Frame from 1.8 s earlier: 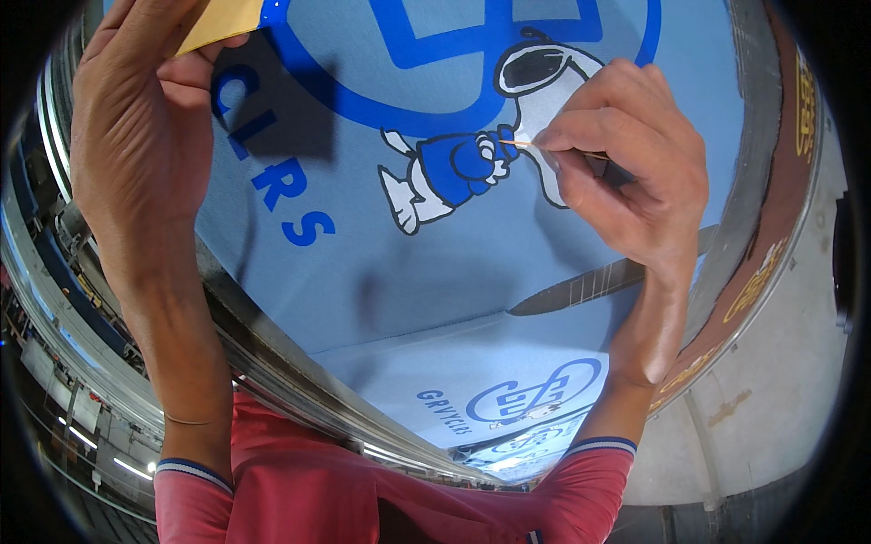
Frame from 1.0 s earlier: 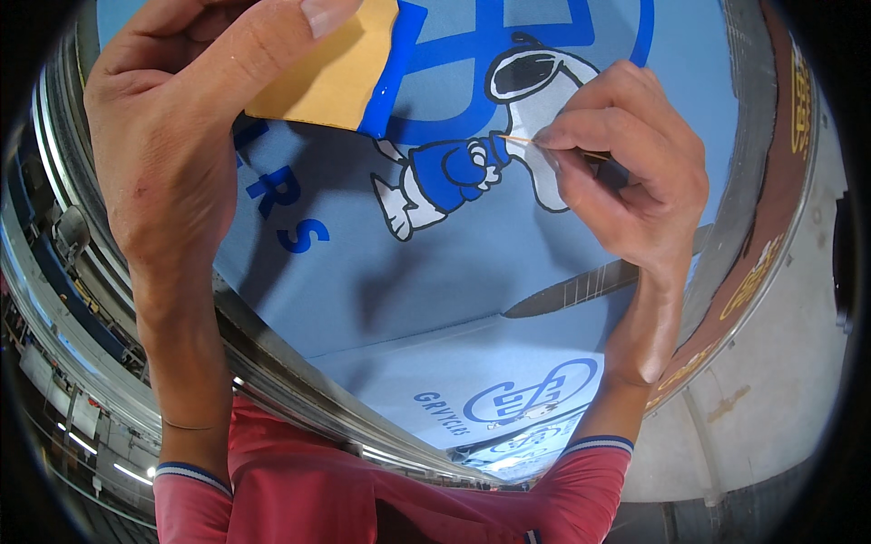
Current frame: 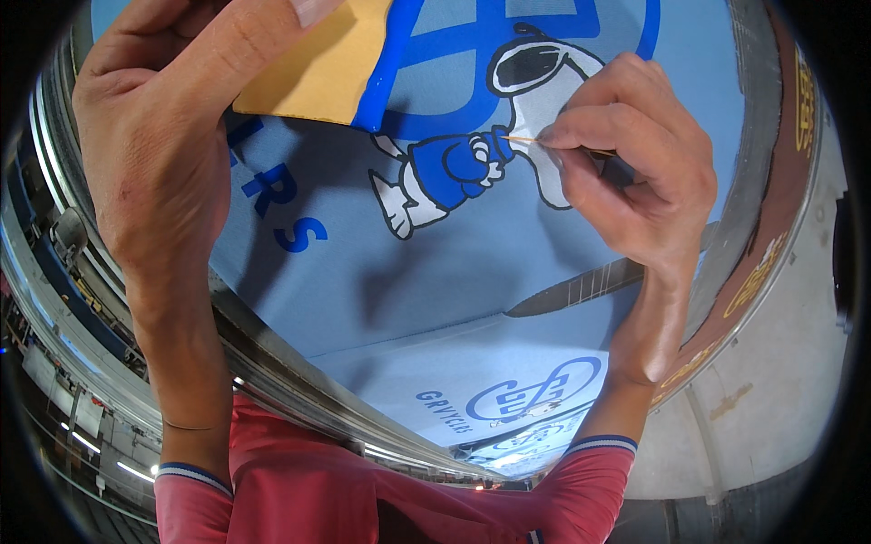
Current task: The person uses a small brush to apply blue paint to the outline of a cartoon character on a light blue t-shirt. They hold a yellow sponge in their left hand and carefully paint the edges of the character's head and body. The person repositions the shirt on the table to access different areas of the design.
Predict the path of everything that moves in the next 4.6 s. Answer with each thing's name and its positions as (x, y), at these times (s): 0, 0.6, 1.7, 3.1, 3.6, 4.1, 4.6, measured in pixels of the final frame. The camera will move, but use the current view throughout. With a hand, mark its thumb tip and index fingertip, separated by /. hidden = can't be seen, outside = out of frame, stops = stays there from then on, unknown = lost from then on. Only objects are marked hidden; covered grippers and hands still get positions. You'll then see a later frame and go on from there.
yellow card with blue paint on its edge: (331, 65) (357, 85) (439, 133) hidden (370, 83) stops
thin wooden paint stick: hidden (550, 137) (539, 120) (539, 147) stops
left hand: (264, 16)/outside (313, 35)/(298, 11) (412, 81)/(399, 54) unknown

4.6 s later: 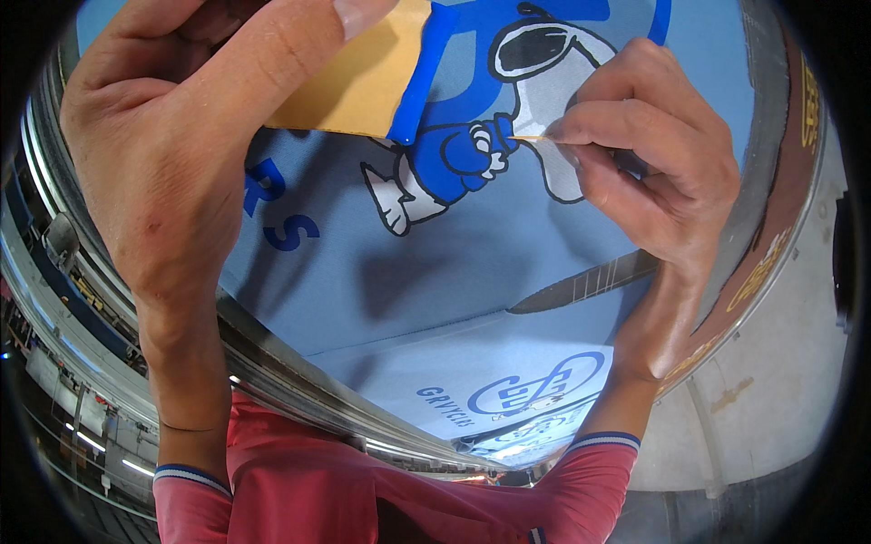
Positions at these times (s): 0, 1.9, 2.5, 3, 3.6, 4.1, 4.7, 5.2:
yellow card with blue paint on its edge: (359, 75) (446, 141) (445, 141) (397, 105) (403, 110) stops
thin wooden paint stick: (544, 137) (557, 114) (556, 115) (551, 146) stops
left hand: (290, 23)/outside (419, 89)/(403, 58) (422, 88)/(411, 54) (344, 51)/(333, 16) (350, 53)/(338, 18) (337, 56)/(325, 23) unknown
right hand: (593, 149)/(568, 132) (597, 138)/(583, 108) (601, 136)/(584, 109) (603, 164)/(579, 138) (602, 157)/(576, 136) (598, 151)/(573, 136) stops

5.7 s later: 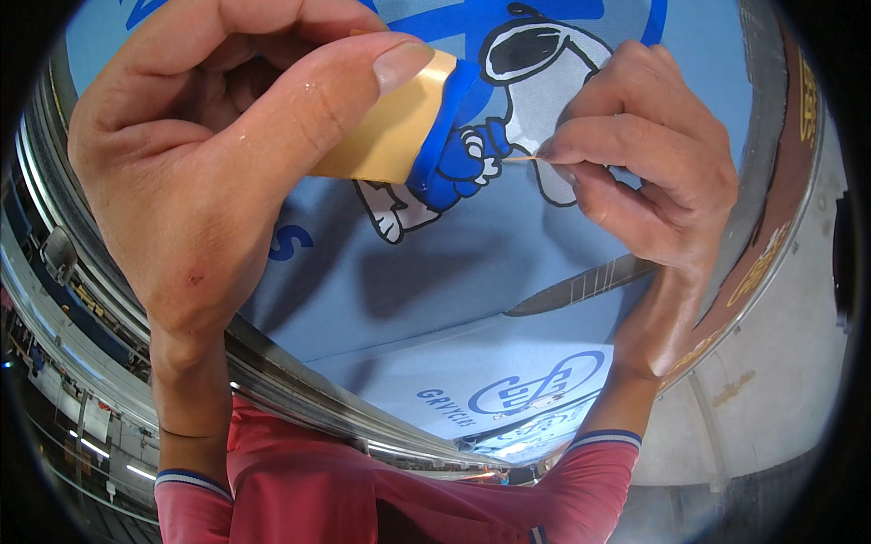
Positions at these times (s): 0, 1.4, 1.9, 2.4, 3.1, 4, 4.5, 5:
yellow card with blue paint on its edge: hidden hidden (397, 125) (327, 82) (235, 42) hidden hidden hidden
thin wooden paint stick: (538, 158) (536, 156) (537, 157) (717, 137) (775, 141) hidden hidden hidden
right hand: (593, 169)/(563, 150) (591, 160)/(560, 145) (593, 161)/(560, 148) (706, 160)/(704, 128) (772, 163)/(763, 148) (755, 135)/(736, 140) (36, 128)/(49, 117) unknown

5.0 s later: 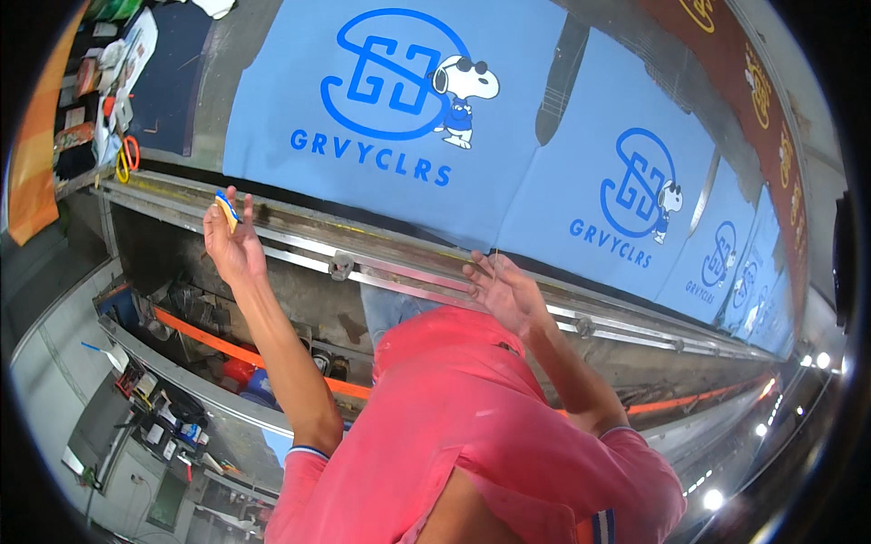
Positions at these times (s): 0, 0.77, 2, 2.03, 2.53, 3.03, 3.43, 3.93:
yellow card with blue paint on its edge: (227, 211) (246, 168) hidden hidden hidden (235, 136) (330, 207) (379, 207)
light blue t-shirt with Snoopy print: (392, 102) (392, 102) hidden hidden (578, 38) (419, 55) (415, 56) (417, 63)
left hand: (212, 210)/(217, 204) (231, 159)/(233, 161) unknown
right hand: (500, 262)/(498, 264) (480, 246)/(474, 246) unknown

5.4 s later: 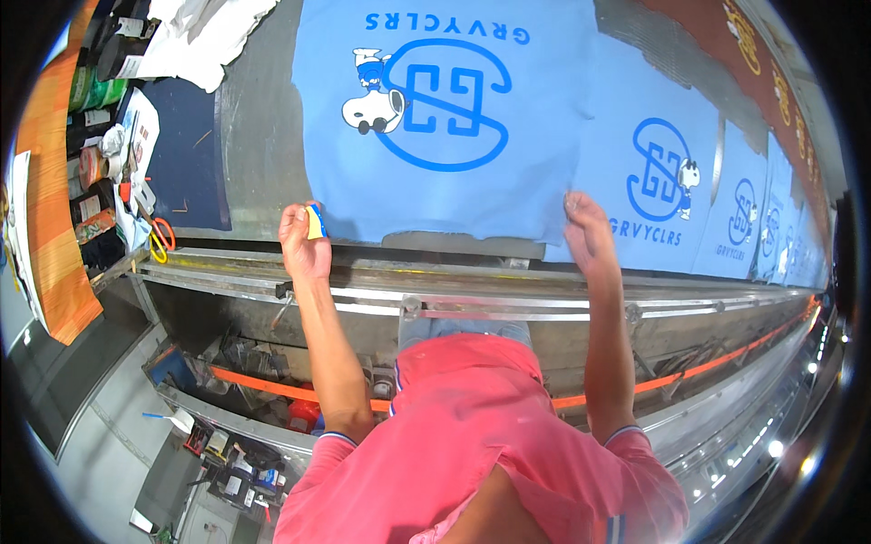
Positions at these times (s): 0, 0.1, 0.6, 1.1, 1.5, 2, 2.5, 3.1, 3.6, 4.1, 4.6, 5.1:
yellow card with blue paint on its edge: (314, 222) (314, 227) (322, 244) (187, 210) (269, 79) (343, 67) (336, 82) (338, 84) (331, 51) (305, 32) stops
thin wooden paint stick: hidden hidden hidden hidden hidden (410, 121) (359, 102) (360, 100) (383, 104) (375, 102) stops
left hand: (299, 213)/(299, 213) (299, 216)/(300, 216) (306, 236)/(308, 235) (174, 195)/(186, 199) (255, 65)/(261, 67) (348, 48)/(351, 43) (347, 69)/(348, 60) (346, 72)/(347, 62) (331, 35)/(334, 32) (295, 9)/(305, 17) stops
right hand: (572, 205)/(564, 197) (573, 215)/(565, 207) (611, 212)/(606, 206) (330, 142)/(322, 129) (391, 164)/(390, 158) (408, 129)/(409, 126) (363, 113)/(367, 107) (365, 112)/(365, 108) (382, 115)/(386, 108) (381, 116)/(381, 105) stops

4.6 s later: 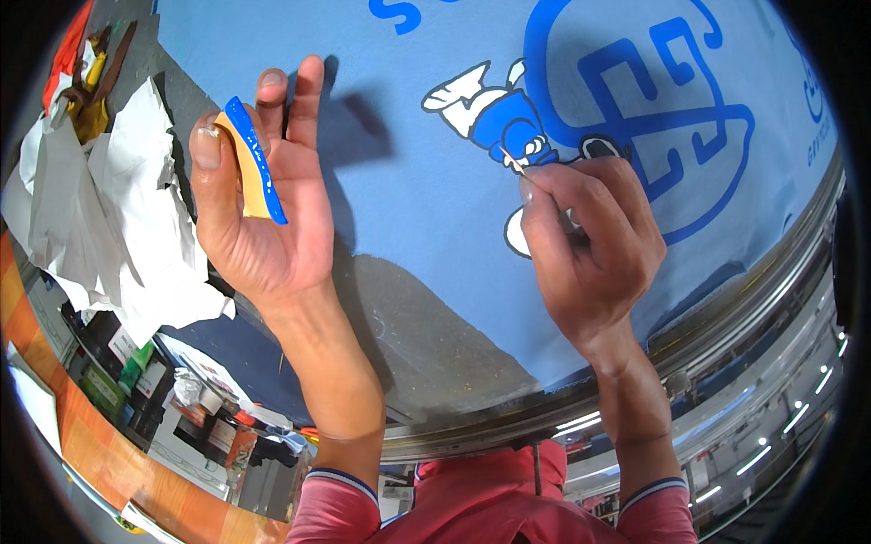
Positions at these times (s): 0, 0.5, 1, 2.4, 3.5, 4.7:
yellow card with blue paint on its edge: (253, 163) (252, 168) (249, 170) (250, 180) (249, 193) (237, 201)
thin wooden paint stick: (521, 171) (520, 173) (520, 173) (609, 167) (561, 187) (558, 173)
left hand: (178, 153)/(220, 128) (177, 156)/(220, 131) (184, 156)/(213, 141) (186, 171)/(212, 150) (180, 174)/(214, 153) (174, 182)/(203, 153)
right hand: (550, 189)/(545, 175) (551, 192)/(546, 178) (541, 194)/(547, 182) (614, 193)/(625, 176) (584, 208)/(589, 196) (574, 196)/(584, 186)

